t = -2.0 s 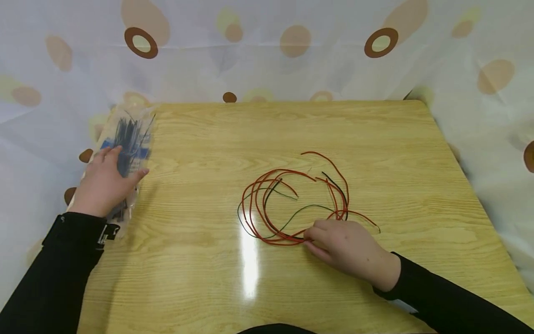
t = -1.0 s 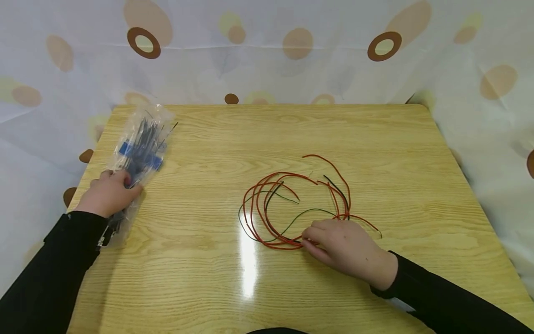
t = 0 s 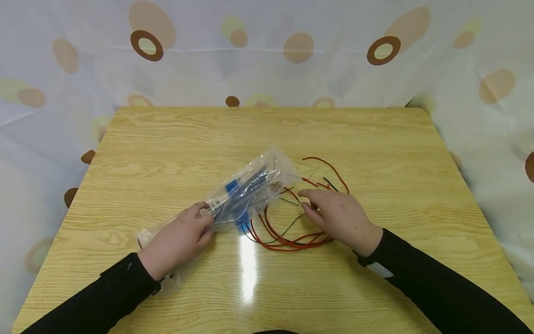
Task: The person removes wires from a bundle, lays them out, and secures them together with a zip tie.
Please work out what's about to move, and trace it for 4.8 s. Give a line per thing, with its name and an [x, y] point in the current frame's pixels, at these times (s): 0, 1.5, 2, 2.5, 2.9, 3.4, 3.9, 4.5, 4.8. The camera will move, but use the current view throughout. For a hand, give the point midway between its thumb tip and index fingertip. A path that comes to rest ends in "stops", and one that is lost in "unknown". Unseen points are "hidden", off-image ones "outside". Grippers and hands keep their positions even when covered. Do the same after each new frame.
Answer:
clear plastic bag of black zip ties: [219, 213] [195, 217] [160, 196] [123, 176] [113, 168] [113, 170] [110, 175] stops
black zip tie: hidden [284, 185] [286, 194] [286, 200] [285, 202] [280, 206] [276, 215] [274, 232] [277, 234]
left hand: [220, 228] [204, 231] [173, 206] [141, 184] [131, 174] [132, 175] [199, 173] [294, 226] [296, 232]
right hand: [305, 201] [336, 196] [346, 201] [348, 207] [347, 209] [342, 209] [340, 214] [339, 218] [339, 213]

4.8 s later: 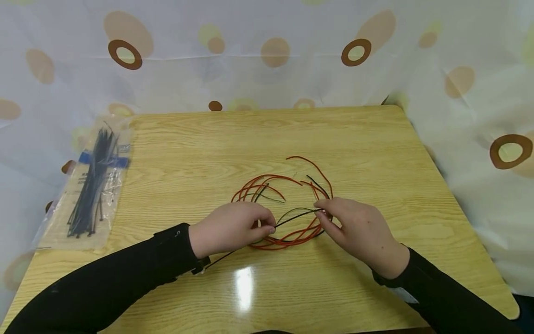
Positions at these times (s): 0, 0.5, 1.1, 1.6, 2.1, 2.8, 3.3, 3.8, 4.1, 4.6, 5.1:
black zip tie: [262, 231] [272, 215] [285, 222] [313, 243] [333, 291] [333, 289] [322, 275] [313, 266] [311, 266] [310, 261] [302, 251]
left hand: [281, 228] [283, 212] [291, 213] [276, 233] [270, 234] [270, 227] [268, 231] [273, 234] [280, 214] [283, 213] [271, 211]
right hand: [320, 207] [306, 216] [294, 234] [321, 250] [345, 294] [345, 295] [331, 280] [318, 269] [317, 268] [319, 268] [322, 272]

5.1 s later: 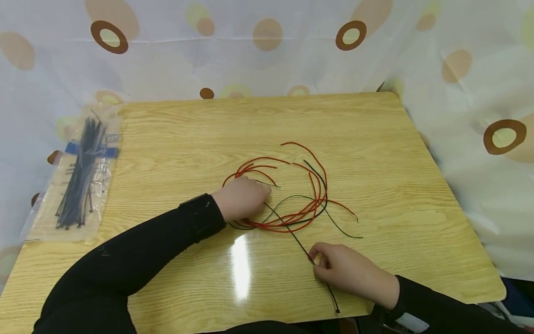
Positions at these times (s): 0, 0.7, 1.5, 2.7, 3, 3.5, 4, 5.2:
black zip tie: [296, 239] [275, 219] [279, 226] stops
left hand: [265, 201] [259, 195] [281, 199] [286, 193] [285, 194] [283, 195] [286, 197] [286, 199]
right hand: [316, 260] [306, 264] [295, 226] [291, 213] [292, 213] [294, 213] [293, 213] [294, 199]

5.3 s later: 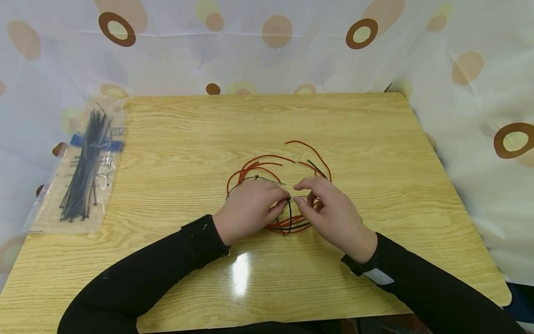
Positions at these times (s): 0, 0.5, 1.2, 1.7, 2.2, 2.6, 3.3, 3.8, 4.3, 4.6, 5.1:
black zip tie: [282, 228] [281, 231] [281, 229] [287, 213] [295, 202] [298, 197] [308, 183] [294, 171] [294, 169] [281, 170] [281, 170]
left hand: [292, 198] [296, 200] [296, 202] [293, 206] [290, 215] [288, 218] [288, 219] [287, 206] [287, 222] stops
right hand: [299, 196] [297, 201] [302, 197] [315, 181] [332, 163] [334, 156] [346, 142] [338, 142] [336, 135] [331, 137] [307, 199]

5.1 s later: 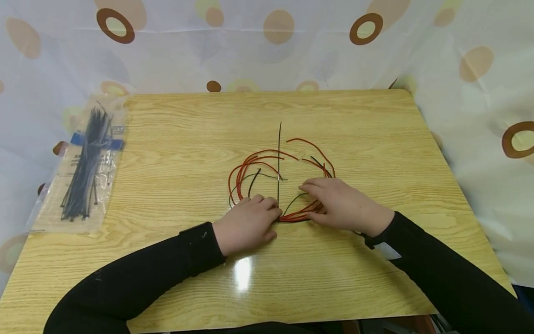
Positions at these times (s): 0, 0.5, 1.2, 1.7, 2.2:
black zip tie: [279, 172] [279, 172] [252, 167] [241, 169] [269, 165]
bundle of red, black and green wires: [279, 219] [278, 218] [277, 203] stops
left hand: [285, 220] [265, 212] [251, 205] [250, 186] [249, 190]
right hand: [308, 199] [322, 203] [328, 209] stops

